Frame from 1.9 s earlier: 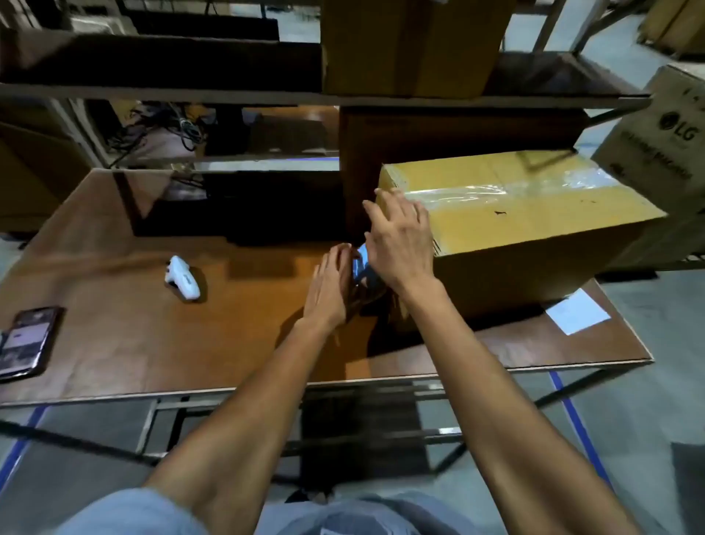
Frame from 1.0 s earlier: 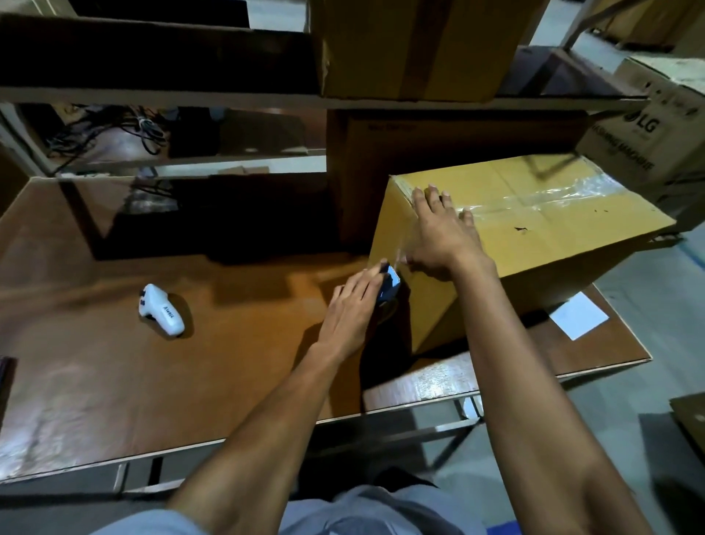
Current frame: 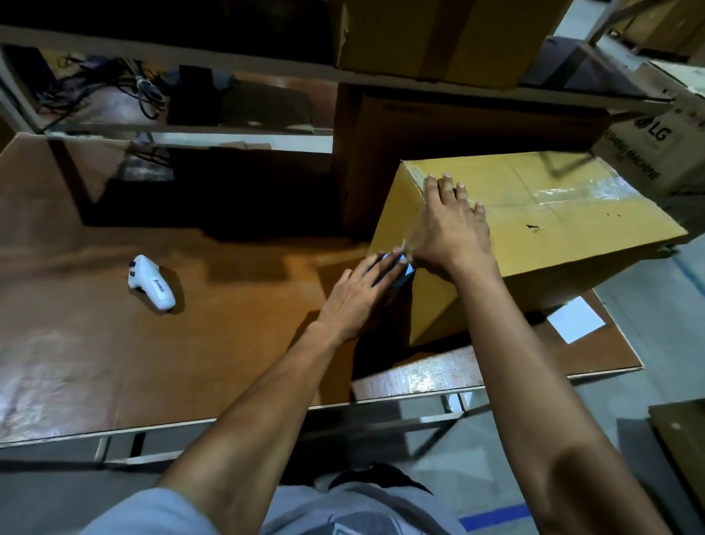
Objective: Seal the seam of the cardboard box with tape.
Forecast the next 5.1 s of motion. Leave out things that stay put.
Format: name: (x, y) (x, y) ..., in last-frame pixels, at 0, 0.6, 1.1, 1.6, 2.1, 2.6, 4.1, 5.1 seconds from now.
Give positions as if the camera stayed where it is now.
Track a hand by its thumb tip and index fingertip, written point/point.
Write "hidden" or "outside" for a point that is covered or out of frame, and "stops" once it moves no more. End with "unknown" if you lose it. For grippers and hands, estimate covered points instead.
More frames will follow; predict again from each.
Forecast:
blue tape cutter with clear tape roll: (388, 283) (388, 287) (388, 288) (387, 287) (388, 288) (389, 288) (405, 318) (412, 309)
left hand: (392, 295)/(401, 256) (388, 292)/(402, 256) (385, 296)/(402, 256) (386, 293)/(401, 254) (387, 297)/(400, 256) (396, 291)/(403, 256) (399, 326)/(418, 288) (400, 321)/(432, 284)
right hand: (408, 250)/(435, 172) (411, 255)/(435, 170) (409, 254)/(436, 169) (408, 258)/(431, 170) (410, 250)/(435, 171) (413, 253)/(437, 172) (428, 299)/(481, 222) (449, 300)/(478, 223)

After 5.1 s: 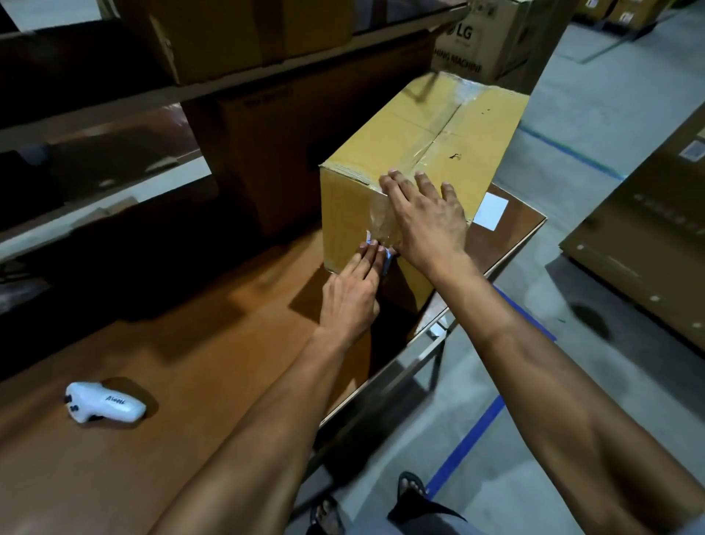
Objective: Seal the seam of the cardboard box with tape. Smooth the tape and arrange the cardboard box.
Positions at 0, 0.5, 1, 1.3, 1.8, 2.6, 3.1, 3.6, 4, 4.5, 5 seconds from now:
blue tape cutter with clear tape roll: (374, 272) (376, 271) (372, 282) (357, 302) (330, 321) (310, 327) (307, 317) stops
left hand: (369, 288)/(377, 243) (371, 279)/(376, 240) (370, 293)/(369, 256) (362, 285)/(356, 254) (324, 281)/(328, 263) (331, 334)/(308, 293) (311, 297)/(293, 289) (352, 267)/(340, 240) (377, 223)/(365, 175) (377, 204)/(369, 172) (379, 224)/(363, 167)
right hand: (398, 248)/(388, 171) (396, 247)/(387, 169) (391, 255)/(388, 170) (388, 256)/(392, 162) (336, 272)/(347, 256) (320, 306)/(321, 316) (364, 292)/(348, 319) (363, 221)/(361, 212) (398, 203)/(413, 188) (395, 205)/(415, 189) (387, 227)/(417, 190)

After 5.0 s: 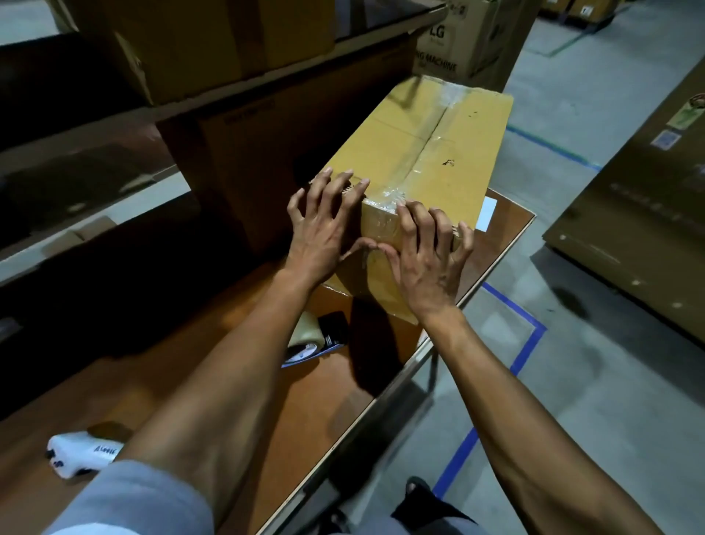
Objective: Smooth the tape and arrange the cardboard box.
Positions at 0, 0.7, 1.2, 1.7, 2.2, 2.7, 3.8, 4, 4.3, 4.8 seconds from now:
left hand: (376, 238)/(356, 180) (375, 230)/(363, 183) (373, 249)/(356, 183) (374, 228)/(369, 174) (379, 219)/(384, 188) (378, 214)/(384, 188) (375, 226)/(381, 188) (375, 238)/(378, 188) (373, 247)/(378, 185) (371, 238)/(376, 187)
right hand: (386, 241)/(415, 201) (390, 237)/(411, 203) (383, 260)/(411, 202) (391, 228)/(410, 187) (387, 240)/(405, 191) (393, 218)/(405, 190) (387, 236)/(404, 191) (382, 249)/(404, 193) (385, 251)/(401, 194) (387, 245)/(401, 193)

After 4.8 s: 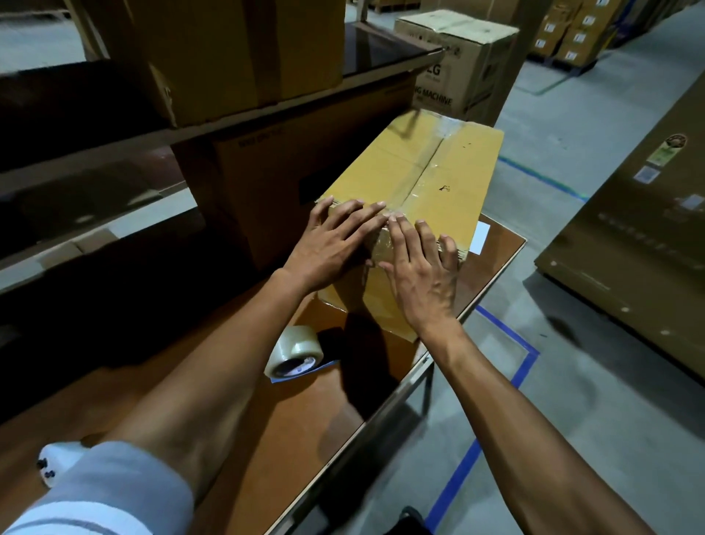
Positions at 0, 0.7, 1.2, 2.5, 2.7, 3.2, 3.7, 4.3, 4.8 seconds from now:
yellow-brown taped cardboard box: (410, 212) (410, 212) (410, 212) (410, 212) (410, 212) (412, 216) (419, 213) (429, 204) (409, 194)
left hand: (372, 255)/(379, 208) (375, 252)/(378, 210) (380, 246)/(381, 209) (380, 246)/(384, 211) (382, 245)/(385, 207) (368, 262)/(374, 215) (366, 260)/(370, 209) (414, 229)/(392, 194) (355, 256)/(382, 193)
right hand: (387, 263)/(402, 214) (386, 256)/(402, 215) (391, 237)/(402, 218) (390, 244)/(401, 215) (387, 240)/(399, 207) (396, 272)/(403, 216) (414, 252)/(425, 216) (432, 245)/(425, 194) (424, 241)/(419, 183)

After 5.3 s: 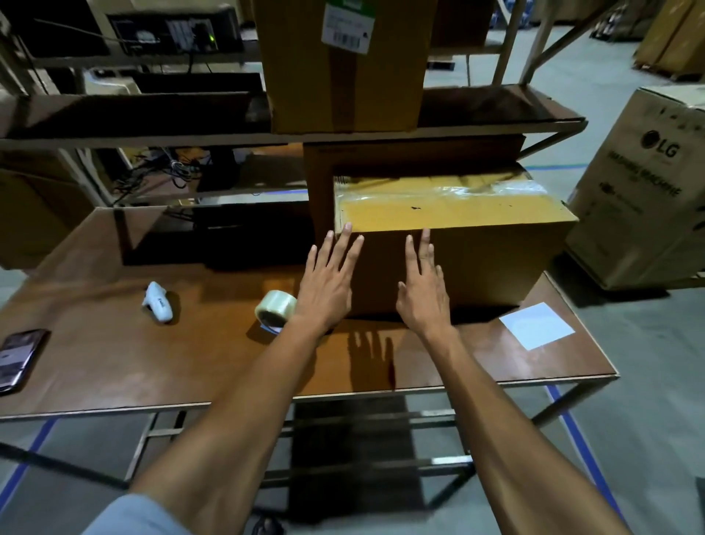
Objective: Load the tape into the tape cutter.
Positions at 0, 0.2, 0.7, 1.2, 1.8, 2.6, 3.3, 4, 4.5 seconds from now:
left hand: (343, 286)/(356, 234) (327, 299)/(333, 257) (293, 312)/(292, 287) (289, 313)/(289, 288) (291, 313)/(291, 290) (287, 311)/(289, 291) stops
right hand: (405, 285)/(413, 236) (376, 296)/(376, 272) (327, 334)/(333, 325) (312, 330)/(320, 332) (312, 337)/(320, 336) (309, 334)/(317, 335) (314, 338)/(320, 338) (306, 337)/(310, 333) (305, 334)/(306, 337)

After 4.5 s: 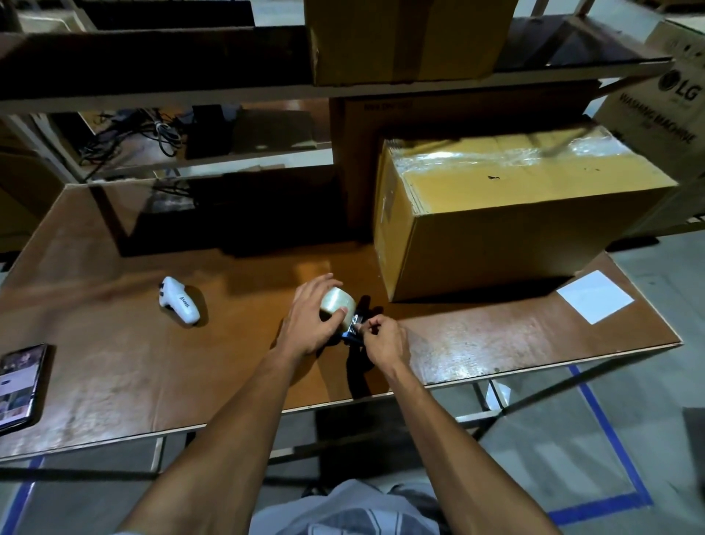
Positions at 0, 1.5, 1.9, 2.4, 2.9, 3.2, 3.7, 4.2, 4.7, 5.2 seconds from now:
blue tape cutter with clear tape roll: (342, 311) (339, 311) (339, 312) (336, 308) (344, 312) (364, 317) (389, 328) (391, 319) (396, 316) (401, 320)
left hand: (342, 310)/(340, 286) (338, 309)/(339, 285) (338, 311)/(339, 286) (333, 298)/(332, 275) (333, 299)/(334, 280) (355, 302)/(353, 281) (381, 315)/(373, 289) (402, 341)/(407, 316) (405, 336)/(403, 318) (415, 331)/(405, 312)
right hand: (360, 326)/(362, 329) (367, 330)/(371, 329) (363, 331)/(373, 330) (358, 341)/(376, 310) (368, 335)/(379, 308) (395, 342)/(401, 313) (419, 355)/(425, 326) (416, 344)/(424, 320) stops

